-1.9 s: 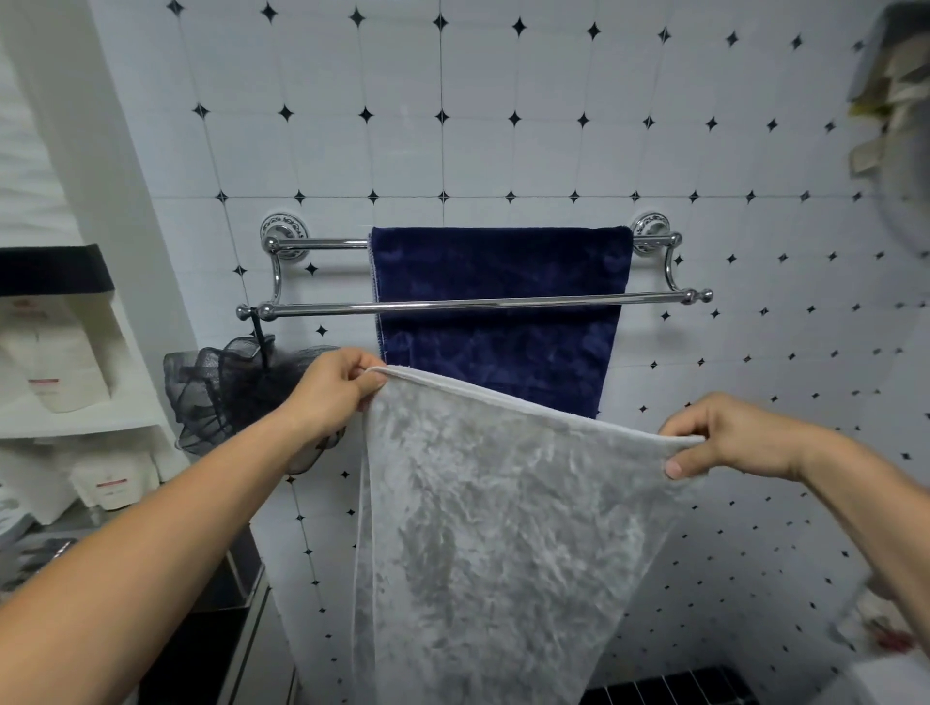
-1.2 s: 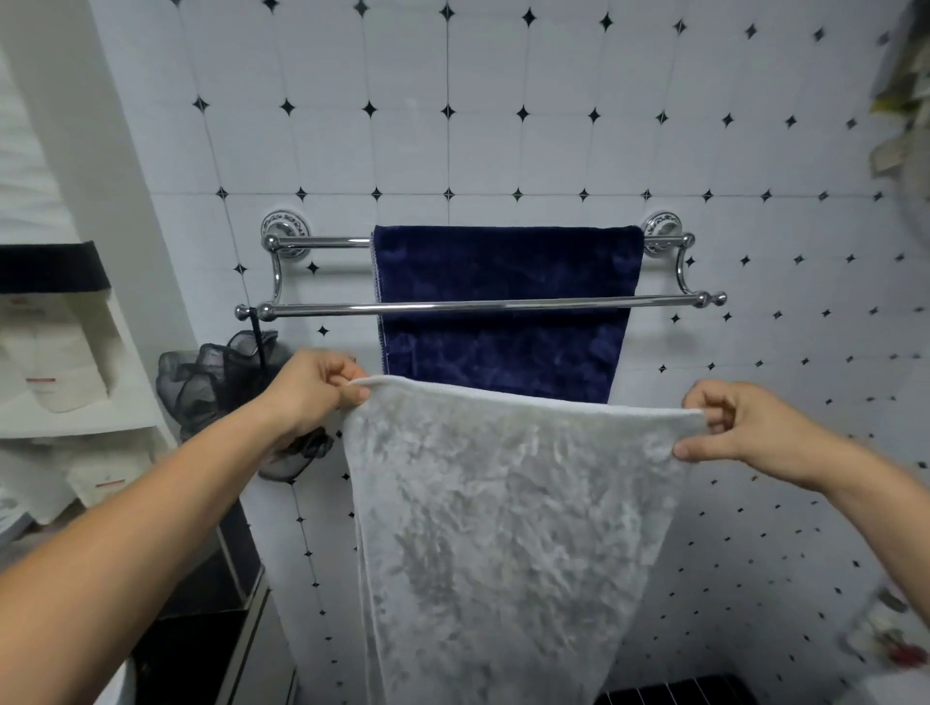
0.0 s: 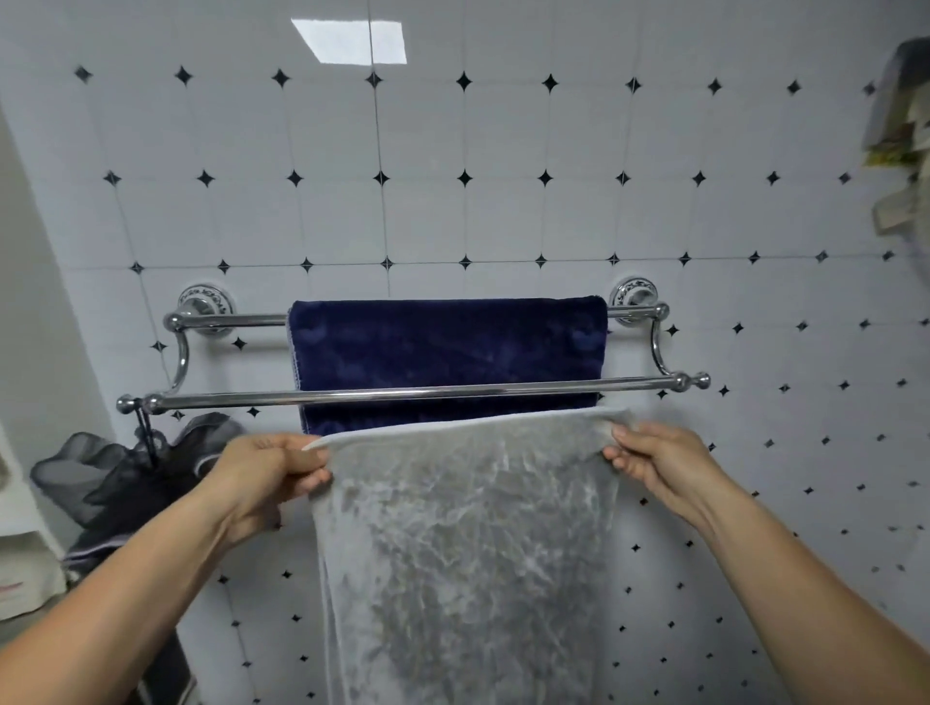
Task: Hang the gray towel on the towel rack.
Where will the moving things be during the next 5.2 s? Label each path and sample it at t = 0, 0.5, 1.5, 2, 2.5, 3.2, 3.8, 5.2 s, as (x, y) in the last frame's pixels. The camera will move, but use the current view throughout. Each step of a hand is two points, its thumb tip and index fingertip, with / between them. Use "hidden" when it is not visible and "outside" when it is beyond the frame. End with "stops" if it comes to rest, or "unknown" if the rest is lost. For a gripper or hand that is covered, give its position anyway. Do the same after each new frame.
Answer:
gray towel: (465, 560) (470, 506) (464, 521) (463, 562) (467, 564) (476, 615) (465, 535) (471, 537)
left hand: (327, 463)/(331, 454) (340, 381)/(339, 365) (330, 387)/(301, 400) (328, 415)/(323, 437) (316, 576)/(303, 612) outside (323, 662)/(311, 638) (336, 391)/(357, 401)
right hand: (611, 438)/(606, 434) (611, 370)/(614, 352) (612, 361)/(623, 389) (626, 404)/(625, 442) (649, 571)/(656, 629) outside (633, 616)/(647, 599) (596, 395)/(601, 374)

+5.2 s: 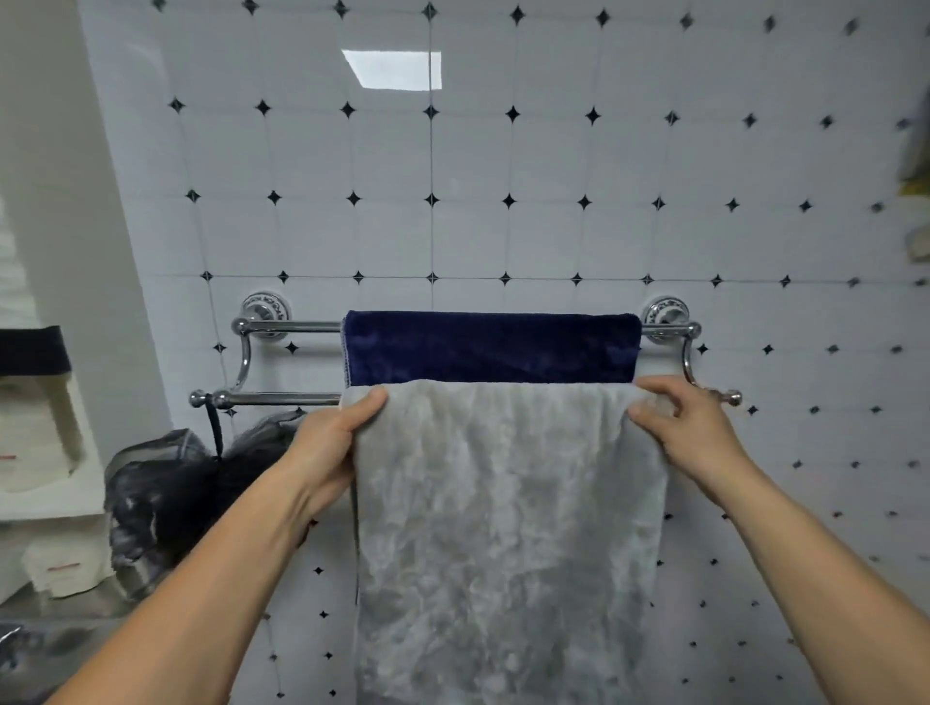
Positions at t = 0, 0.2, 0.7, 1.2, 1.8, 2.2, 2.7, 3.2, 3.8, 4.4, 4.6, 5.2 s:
gray towel: (506, 538) (493, 523) (484, 520) (497, 541) (495, 536) (504, 528) (499, 533) (515, 543) (514, 547) (519, 555) (531, 528) (518, 530)
left hand: (388, 393)/(404, 403) (349, 381)/(370, 396) (351, 392)/(369, 397) (379, 429)/(375, 431) (372, 459)/(364, 465) (359, 398)/(363, 398) (355, 401)/(361, 402) (383, 435)/(379, 444) (379, 398)/(380, 418) (392, 438)/(378, 455) (386, 406)/(375, 429) (398, 449)/(393, 439)
right hand: (629, 407)/(634, 387) (675, 395)/(667, 401) (645, 393)/(651, 392) (629, 438)/(640, 441) (659, 454)/(664, 459) (681, 431)/(685, 432) (660, 385)/(657, 382) (657, 448)/(667, 434) (665, 423)/(669, 432) (689, 390)/(690, 401) (685, 395)/(682, 405) (650, 462)/(650, 459)

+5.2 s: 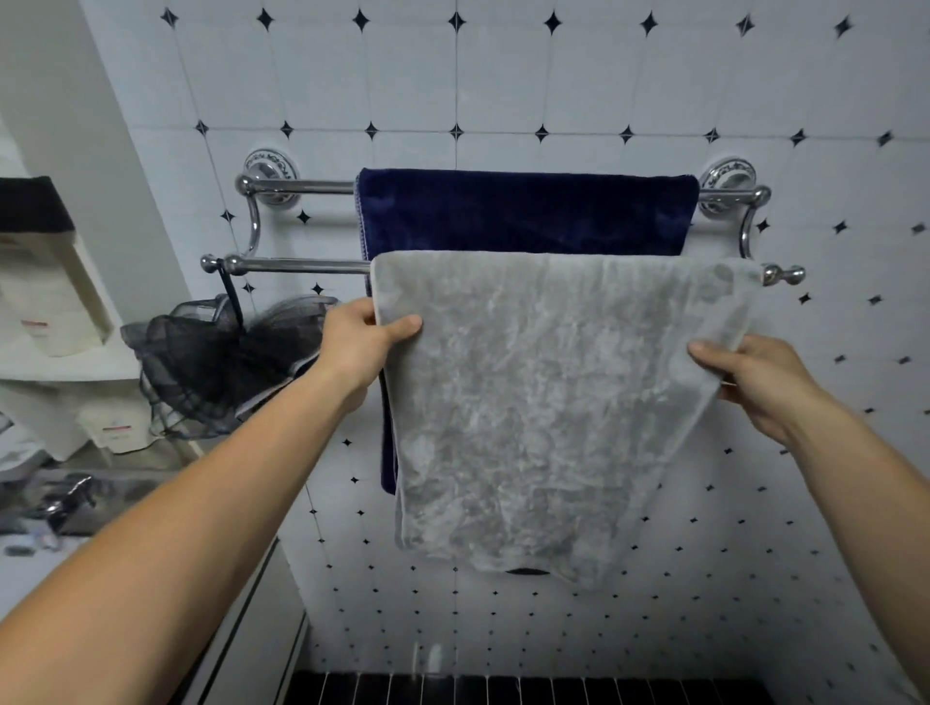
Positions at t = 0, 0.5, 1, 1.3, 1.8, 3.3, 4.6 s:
gray towel: (541, 407) (542, 398) (532, 403) (535, 400) (539, 423) (553, 590) (532, 407)
left hand: (421, 322)/(415, 311) (413, 308)/(413, 299) (411, 285)/(411, 279) (411, 304)/(413, 308) (412, 305)/(414, 308) (213, 669)/(219, 629) (380, 279)/(403, 264)
right hand: (688, 344)/(688, 342) (734, 263)/(743, 272) (710, 298)/(714, 300) (699, 312)/(706, 315) (704, 324)/(710, 323) (845, 677)/outside (710, 276)/(693, 266)

